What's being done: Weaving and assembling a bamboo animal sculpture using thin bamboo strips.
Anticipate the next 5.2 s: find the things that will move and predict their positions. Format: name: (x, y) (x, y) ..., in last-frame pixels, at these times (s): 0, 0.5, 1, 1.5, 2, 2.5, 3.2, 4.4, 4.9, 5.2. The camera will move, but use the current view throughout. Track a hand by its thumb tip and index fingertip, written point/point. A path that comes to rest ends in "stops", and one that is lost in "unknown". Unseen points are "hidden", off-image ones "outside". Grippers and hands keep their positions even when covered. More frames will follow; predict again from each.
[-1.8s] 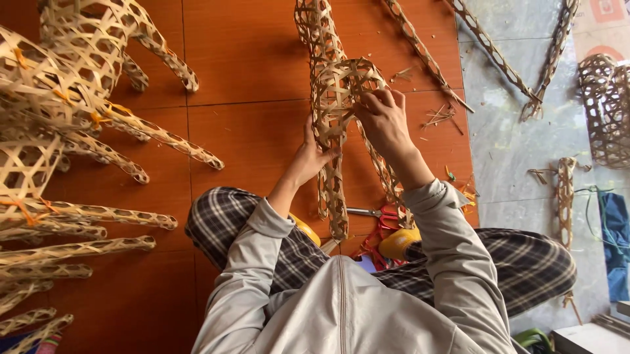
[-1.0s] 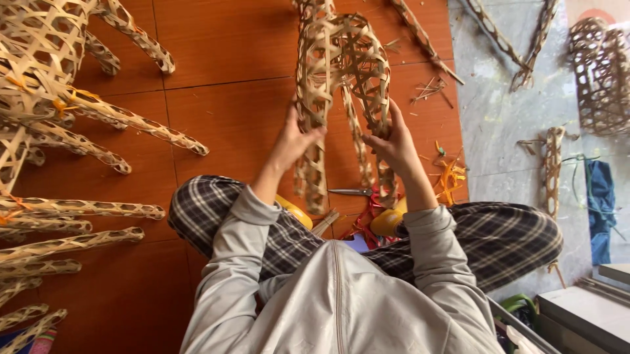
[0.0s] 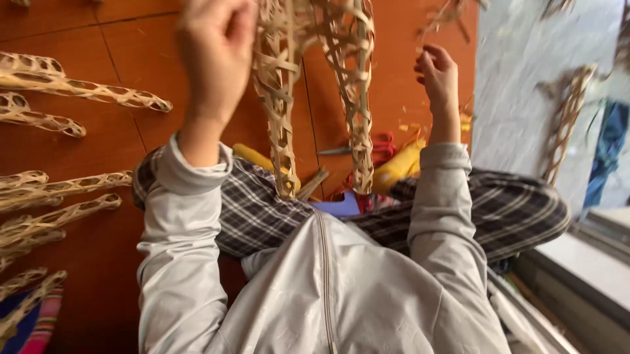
woven bamboo animal frame: (313, 29) (313, 29) (313, 29) (313, 29) (313, 29) (313, 29) (313, 29) (333, 51) (341, 49) (343, 48)
bundle of thin bamboo strips: (312, 184) (312, 184) (322, 179) (359, 167) (486, 195) (423, 179) (404, 155) (400, 145) stops
single thin bamboo strip: hidden hidden hidden hidden hidden hidden (420, 145) (368, 50) (354, 54) (357, 55)
left hand: (248, 4)/(247, 4) (200, 18)/(205, 28) (197, 14)/(189, 48) (315, 41)/(307, 55) (442, 209)/(473, 157) (395, 182)/(408, 150) (384, 167)/(390, 152) (308, 72)/(302, 71) (313, 55)/(316, 45) (321, 58)/(321, 51)
right hand: (423, 52)/(422, 45) (355, 149)/(356, 145) (338, 161)/(334, 161) (368, 146)/(368, 144) (523, 183)/(530, 181) (578, 149)/(579, 150) (460, 127)/(446, 123) (440, 51)/(427, 44) (387, 55)/(386, 49) (390, 54)/(390, 49)

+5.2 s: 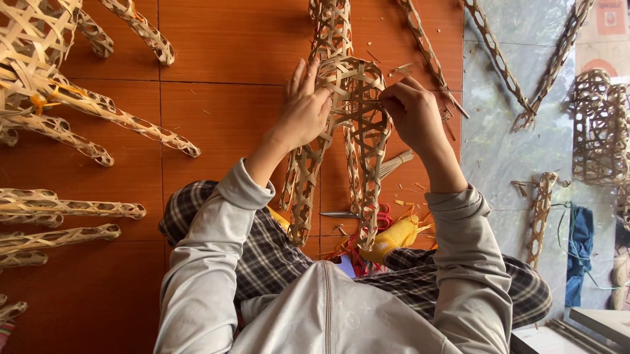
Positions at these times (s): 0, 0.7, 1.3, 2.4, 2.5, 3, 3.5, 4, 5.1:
left hand: (330, 100)/(330, 96) (328, 101)/(322, 107) (324, 103)/(323, 108) (327, 106)/(319, 103) (326, 109)/(322, 105) (319, 96)/(320, 94) (318, 95)/(317, 91) (321, 94)/(323, 86) (317, 87)/(318, 85)
right hand: (384, 100)/(384, 97) (384, 101)/(381, 97) (384, 102)/(388, 101) (381, 103)/(382, 100) (383, 103)/(385, 99) (379, 107)/(388, 107) (371, 124)/(394, 98) (385, 119)/(402, 98) (390, 119)/(406, 100)

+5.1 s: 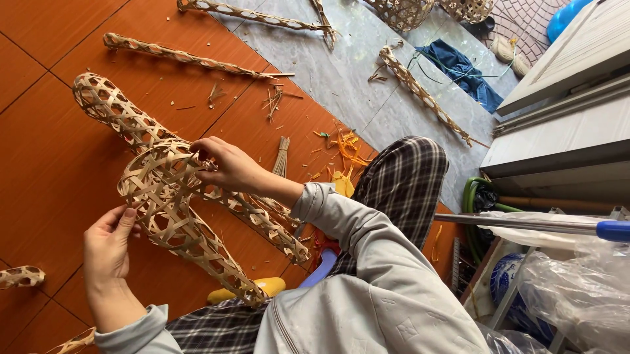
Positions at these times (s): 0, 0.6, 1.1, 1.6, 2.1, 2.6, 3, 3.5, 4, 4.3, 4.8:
woven bamboo animal frame: (165, 182) (157, 182) (156, 192) (153, 190) (155, 188) (166, 182) (172, 180) (170, 176) (168, 176) (162, 182) (158, 186)
single thin bamboo strip: (165, 187) (163, 189) (161, 191) (159, 190) (160, 188) (170, 182) (176, 175) (169, 178) (165, 175) (160, 181) (155, 186)
left hand: (131, 211)/(132, 207) (115, 212)/(127, 204) (129, 218)/(141, 215) (125, 216)/(143, 211) (128, 216)/(140, 208) (134, 206)/(146, 204) (141, 201)/(150, 202) (136, 198)/(146, 196) (138, 196)/(147, 195) (123, 205)/(135, 200) (120, 211)/(130, 208)
right hand: (197, 174)/(191, 150) (194, 171)/(184, 148) (193, 179)/(184, 156) (192, 179)/(183, 155) (188, 159)/(185, 158) (196, 153)/(203, 151) (208, 149)/(213, 145) (201, 151)/(207, 144) (197, 148)/(205, 150) (189, 157)/(200, 158) (185, 157)/(188, 165)

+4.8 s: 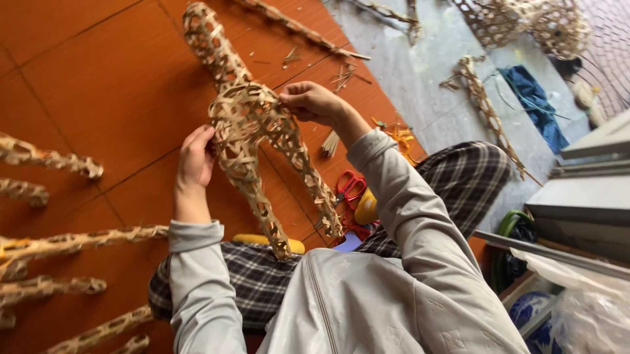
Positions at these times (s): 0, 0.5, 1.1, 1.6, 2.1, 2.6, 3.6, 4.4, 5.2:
woven bamboo animal frame: (248, 116) (245, 118) (239, 121) (240, 119) (240, 118) (240, 118) (238, 115) (226, 113) (264, 145)
single thin bamboo strip: (246, 115) (245, 119) (240, 122) (242, 120) (240, 117) (241, 117) (239, 115) (244, 142) hidden
left hand: (210, 128)/(218, 128) (207, 131)/(220, 130) (205, 135)/(216, 135) (206, 133)/(216, 136) (203, 131)/(216, 130) (205, 133)/(214, 132) (205, 129)/(212, 136) (216, 162)/(210, 153) (223, 210)/(213, 193)
right hand: (281, 96)/(281, 105) (290, 87)/(285, 86) (271, 104)/(272, 108) (272, 102)/(275, 105) (271, 102)/(271, 104) (272, 101)/(271, 106) (269, 99)/(272, 100) (277, 128)/(279, 121) (301, 160)/(297, 151)

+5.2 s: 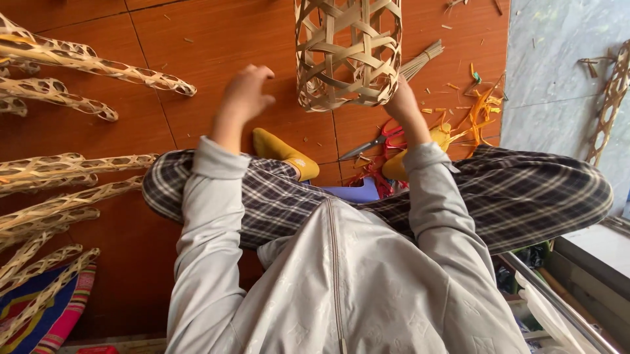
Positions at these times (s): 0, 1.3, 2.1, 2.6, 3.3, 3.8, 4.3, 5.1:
woven bamboo animal frame: (348, 47) (345, 16) (354, 31) (359, 20) outside outside outside outside
left hand: (273, 100)/(271, 76) (297, 87)/(289, 73) (306, 89)/(312, 88) (282, 22)/(283, 8) outside outside outside (356, 68)/(354, 51)
right hand: (378, 89)/(379, 76) (379, 81)/(378, 70) (364, 108)/(367, 91) (375, 81)/(379, 75) outside outside outside (354, 78)/(355, 46)

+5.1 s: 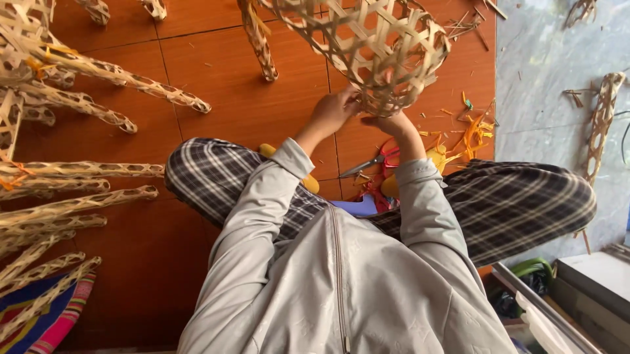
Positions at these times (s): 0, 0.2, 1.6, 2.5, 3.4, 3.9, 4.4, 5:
woven bamboo animal frame: (364, 39) (387, 32) (334, 20) (316, 23) (414, 4) (409, 18) outside outside
left hand: (361, 104)/(361, 89) (344, 113)/(336, 107) (294, 54)/(304, 46) (288, 45)/(303, 35) (327, 64)/(315, 35) (323, 66)/(317, 42) (319, 71)/(314, 34) (325, 61)/(322, 52)
right hand: (359, 113)/(361, 85) (376, 90)/(382, 72) (417, 41)/(444, 29) (417, 39)/(436, 27) (391, 69)/(399, 47) (392, 68)/(392, 59) (456, 26)/outside outside

